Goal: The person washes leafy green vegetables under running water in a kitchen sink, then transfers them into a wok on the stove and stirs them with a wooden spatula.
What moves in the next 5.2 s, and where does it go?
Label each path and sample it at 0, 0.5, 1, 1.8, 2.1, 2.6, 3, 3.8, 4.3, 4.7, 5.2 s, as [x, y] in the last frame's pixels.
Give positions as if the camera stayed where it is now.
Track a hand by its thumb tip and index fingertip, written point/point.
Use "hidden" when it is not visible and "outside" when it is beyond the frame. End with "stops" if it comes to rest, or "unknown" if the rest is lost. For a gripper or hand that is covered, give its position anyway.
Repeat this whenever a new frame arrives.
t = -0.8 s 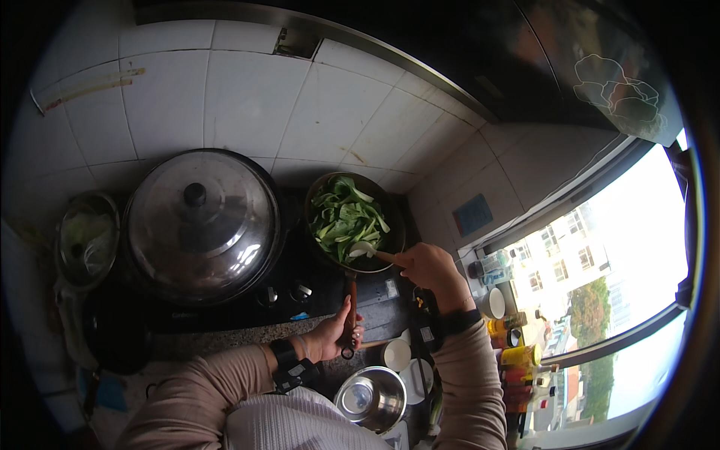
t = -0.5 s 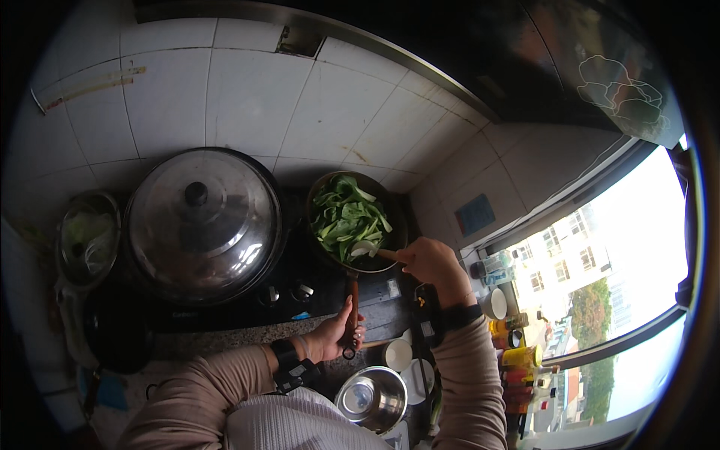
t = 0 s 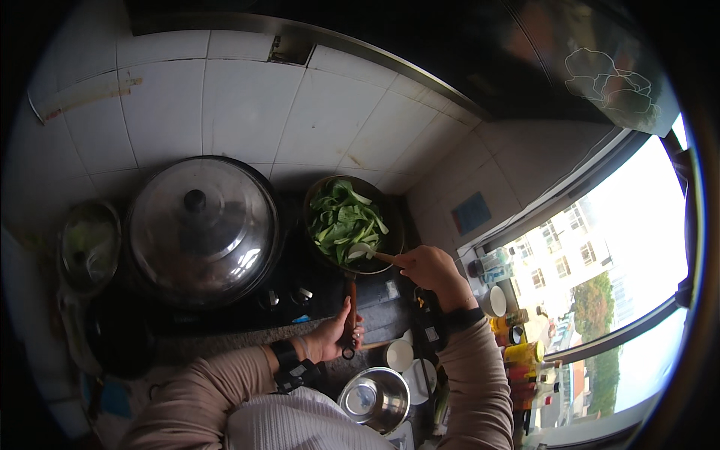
white-headed spatula with wooden handle: [380, 255] [376, 272] [375, 263] [372, 256] [362, 260] [372, 263] [371, 229] [363, 227] [360, 239] [350, 239] [380, 224]
left hand: [347, 297]/[360, 322] [346, 297]/[358, 322] [348, 297]/[358, 321] [345, 296]/[357, 321] [348, 300]/[356, 321] [348, 317]/[352, 317] stops
right hand: [405, 269]/[401, 263] [396, 309]/[390, 288] [389, 290]/[383, 270] [390, 280]/[388, 261] [378, 288]/[377, 270] [375, 299]/[381, 271] [377, 251]/[379, 232] [378, 247]/[375, 226] [371, 263]/[366, 232] [368, 268]/[360, 239] [393, 251]/[391, 237]

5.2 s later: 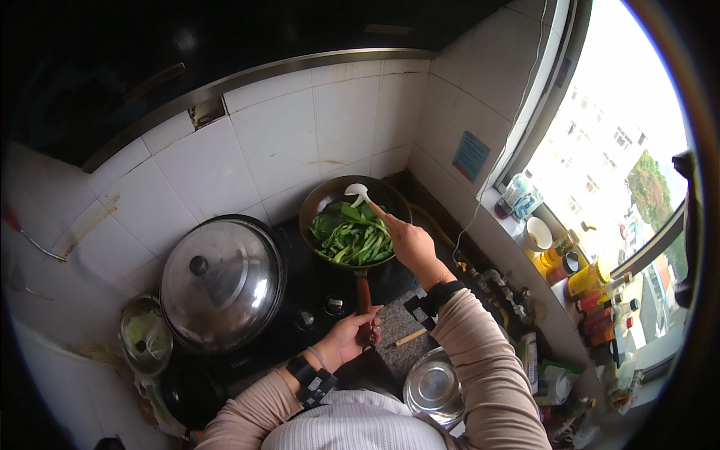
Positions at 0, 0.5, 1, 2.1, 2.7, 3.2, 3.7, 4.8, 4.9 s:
white-headed spatula with wooden handle: [376, 209] [381, 228] [381, 231] [355, 242] [378, 255] [383, 260] stops
left hand: [372, 312]/[382, 308] [374, 312]/[383, 308] [372, 312]/[381, 308] [368, 309]/[379, 306] [351, 311]/[370, 313] [319, 336]/[332, 342] [328, 348]/[340, 354] [302, 363]/[315, 368] [299, 365]/[312, 370]
right hand: [394, 230]/[388, 218] [403, 245]/[390, 225] [396, 250]/[379, 227] [373, 259]/[356, 235] [386, 289]/[389, 252] [470, 407]/[486, 401] [437, 406]/[436, 409] [491, 373]/[490, 371] [492, 369]/[490, 368]

